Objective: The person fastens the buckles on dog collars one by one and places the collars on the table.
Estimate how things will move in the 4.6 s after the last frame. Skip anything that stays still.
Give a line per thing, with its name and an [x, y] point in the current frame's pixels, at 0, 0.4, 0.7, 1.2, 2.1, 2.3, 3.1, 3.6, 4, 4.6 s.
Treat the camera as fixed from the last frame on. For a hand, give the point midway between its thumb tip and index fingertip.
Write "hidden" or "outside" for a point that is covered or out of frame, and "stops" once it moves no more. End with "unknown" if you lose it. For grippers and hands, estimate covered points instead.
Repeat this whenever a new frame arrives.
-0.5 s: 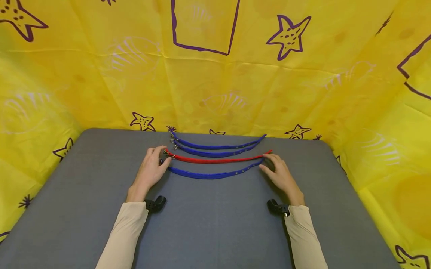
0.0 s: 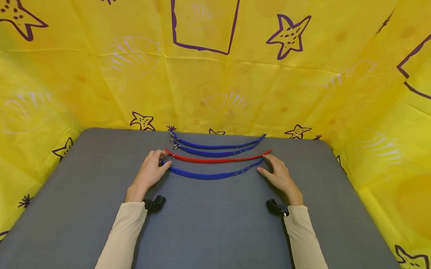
blue dog collar: [211, 177] [212, 178] [213, 179] [213, 181] [213, 184] [214, 184] [214, 185] [215, 187] [216, 188] [217, 190]
left hand: [165, 159] [166, 162] [166, 165] [164, 166] [165, 170] [165, 170] [164, 165] [165, 164] [165, 159] [169, 156]
right hand: [260, 162] [259, 163] [260, 167] [262, 171] [263, 169] [263, 167] [263, 163] [263, 161] [263, 158] [263, 155]

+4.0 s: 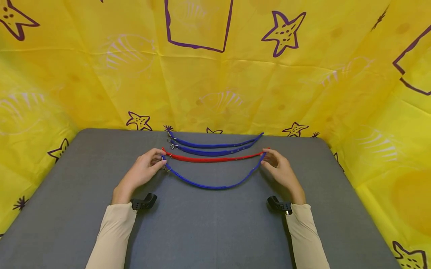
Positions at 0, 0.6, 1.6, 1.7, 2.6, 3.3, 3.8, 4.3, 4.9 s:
blue dog collar: [213, 188] [214, 189] [216, 191] [216, 192] [217, 196] stops
left hand: [162, 159] [166, 155] [179, 159] [181, 160] [195, 167] [197, 166] [195, 163] [197, 163] [202, 165]
right hand: [261, 157] [260, 153] [254, 153] [253, 154] [237, 161] [231, 168] [226, 171] [223, 172] [222, 172]

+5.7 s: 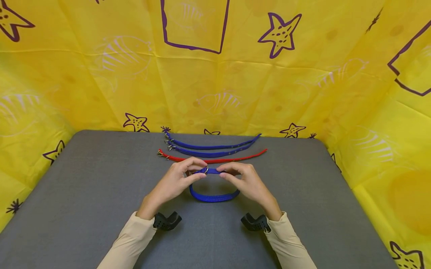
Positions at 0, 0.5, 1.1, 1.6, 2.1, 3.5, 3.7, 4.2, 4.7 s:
left hand: [204, 173] [205, 173] [205, 176] [207, 179] [209, 180] [205, 179] stops

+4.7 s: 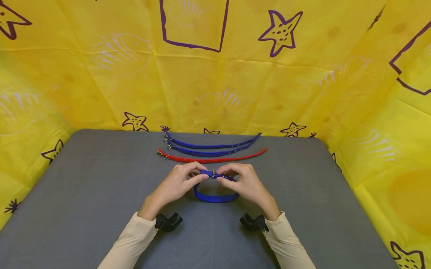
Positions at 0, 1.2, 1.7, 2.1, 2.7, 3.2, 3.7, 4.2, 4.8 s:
left hand: [205, 177] [202, 176] [204, 178] [199, 176] [195, 178] [196, 183] [199, 184] [202, 184] [199, 179]

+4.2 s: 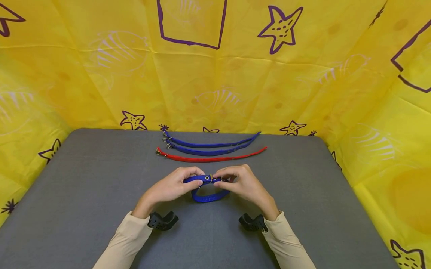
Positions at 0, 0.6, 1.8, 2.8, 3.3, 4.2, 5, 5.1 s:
left hand: [201, 184] [198, 179] [205, 179] [210, 183] [210, 181] stops
right hand: [211, 183] [214, 180] [217, 179] [215, 179] [213, 177] [219, 178] stops

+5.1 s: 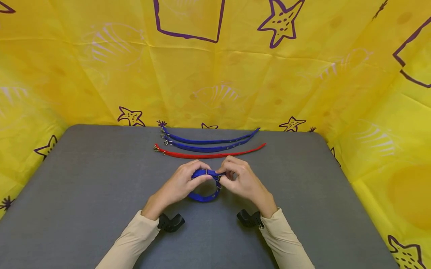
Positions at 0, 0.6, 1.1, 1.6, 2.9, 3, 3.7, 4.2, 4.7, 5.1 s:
blue dog collar: [201, 198] [201, 197] [201, 197] [200, 197] [195, 196] [192, 196] [183, 200] [167, 198] [155, 194] [152, 192]
left hand: [209, 176] [208, 176] [207, 176] [207, 176] [195, 166] [191, 165] [177, 171] [158, 171] [144, 168] [142, 164]
right hand: [218, 177] [217, 178] [218, 178] [214, 177] [211, 175] [212, 176] [229, 166] [238, 163] [245, 162] [245, 163]

